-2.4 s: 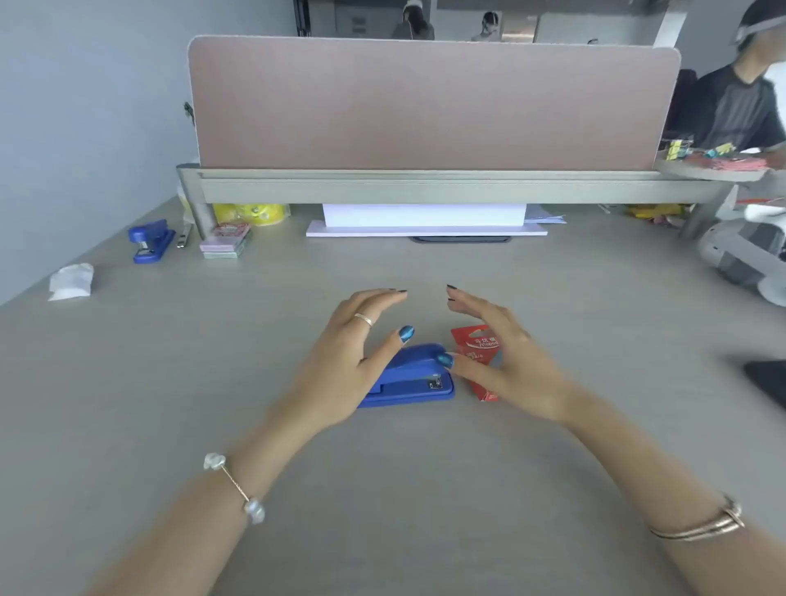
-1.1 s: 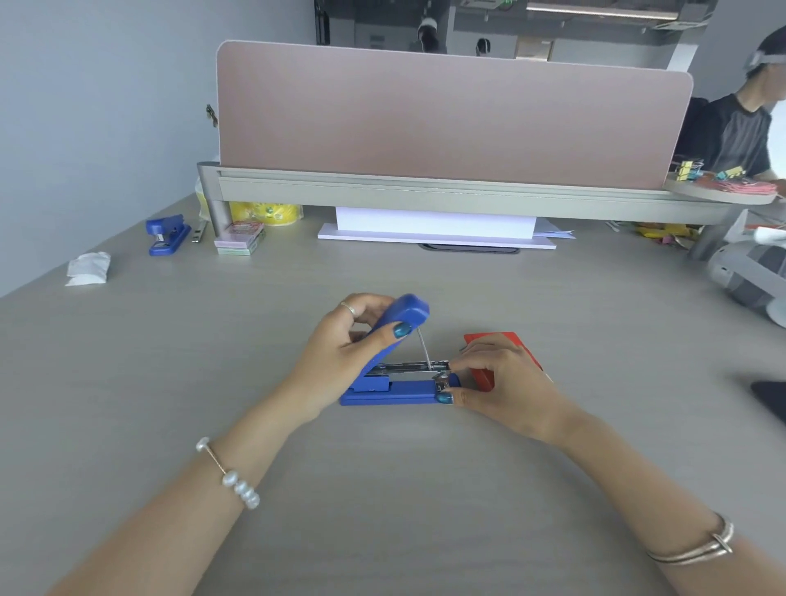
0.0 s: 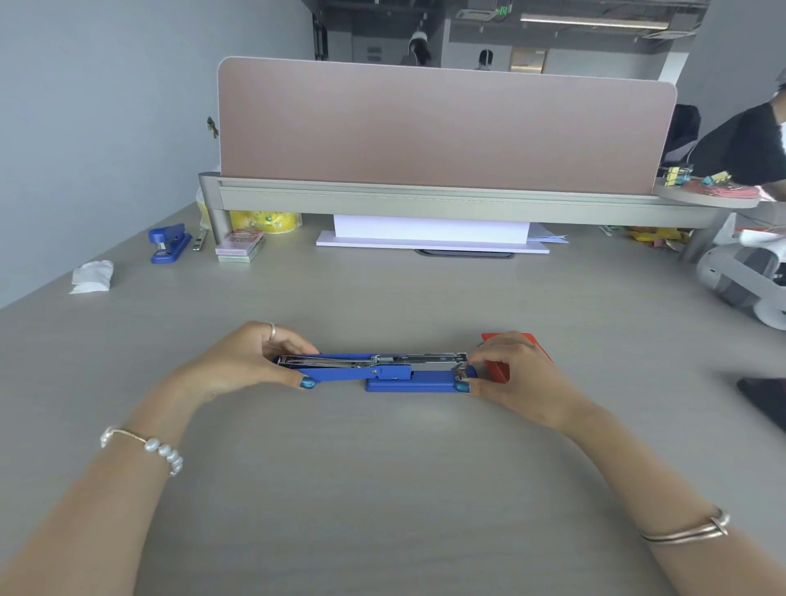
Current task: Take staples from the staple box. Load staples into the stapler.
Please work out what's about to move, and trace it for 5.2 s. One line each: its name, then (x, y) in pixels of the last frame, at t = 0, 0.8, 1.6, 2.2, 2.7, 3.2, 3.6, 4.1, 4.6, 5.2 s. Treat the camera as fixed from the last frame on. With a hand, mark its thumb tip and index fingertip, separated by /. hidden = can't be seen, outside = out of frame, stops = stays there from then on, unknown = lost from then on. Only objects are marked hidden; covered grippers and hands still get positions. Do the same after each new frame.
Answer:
blue desktop stapler: (381, 374) (325, 365) stops
red staple box: (506, 354) (518, 350) (437, 330) (432, 338) (427, 341) (435, 347) (434, 348) (443, 356) (541, 342) (554, 360)
silver strip of staples: hidden hidden hidden (457, 348) (451, 351) (462, 350) (470, 337) (473, 332) (563, 281) (553, 287)
left hand: (309, 389)/(322, 359) (398, 373)/(399, 336) (468, 378)/(442, 306) (458, 381)/(434, 308) (457, 383)/(432, 312) (462, 390)/(436, 320) (463, 392)/(439, 321) (472, 394)/(459, 314) (556, 384)/(531, 327) (561, 403)/(536, 320)
right hand: (458, 381)/(472, 386) (500, 363)/(509, 310) (453, 351)/(465, 315) (488, 345)/(449, 328) (470, 372)/(435, 329) (464, 361)/(467, 352) (478, 343)/(487, 337) (478, 337)/(488, 336) (557, 288)/(559, 267) (549, 286)/(553, 289)

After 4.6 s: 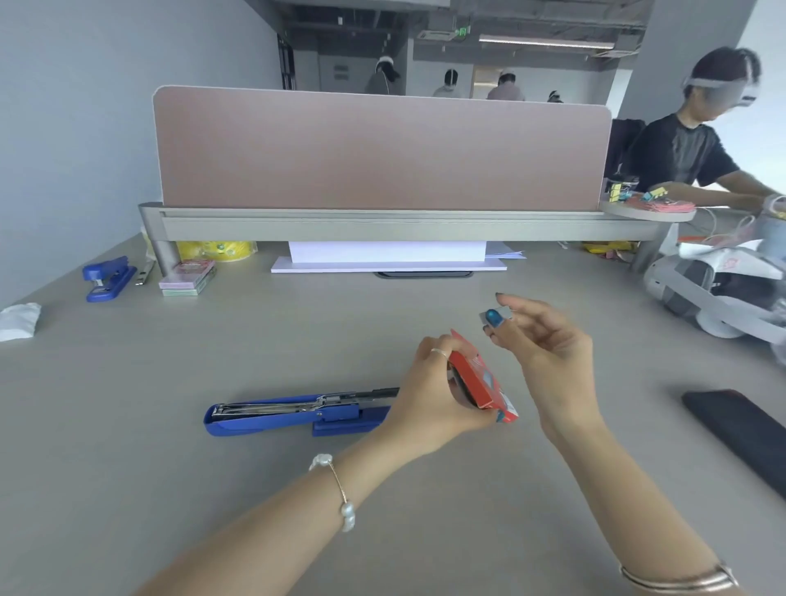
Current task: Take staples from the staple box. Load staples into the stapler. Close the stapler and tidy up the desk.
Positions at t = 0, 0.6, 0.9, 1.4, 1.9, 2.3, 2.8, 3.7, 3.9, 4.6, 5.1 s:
blue desktop stapler: (322, 414) (322, 414) (322, 414) (330, 412) (330, 412) (331, 412) (326, 414) (359, 401) (386, 403) stops
red staple box: (481, 379) (497, 395) (461, 405) (461, 405) (461, 405) (461, 405) (461, 405) (452, 413) (455, 413) (447, 415) (456, 405)
silver strip of staples: (501, 313) (493, 319) (428, 368) (391, 389) (395, 389) (395, 392) (395, 395) (395, 395) hidden hidden hidden
left hand: (504, 417)/(479, 356) (511, 436)/(485, 349) (367, 395)/(359, 302) (272, 438)/(278, 369) (273, 431)/(281, 400) (271, 430)/(281, 400) (252, 442)/(256, 390) (388, 357)/(389, 325) (407, 389)/(424, 358) (400, 394)/(414, 382) (391, 399)/(408, 376)
right hand: (497, 319)/(497, 298) (491, 317)/(495, 319) (431, 364)/(427, 351) (396, 390)/(387, 382) (399, 390)/(392, 383) (405, 398)/(392, 392) (456, 380)/(447, 345) (466, 381)/(434, 362) (462, 381)/(432, 362) (453, 392)/(432, 341) (468, 447)/(438, 379)

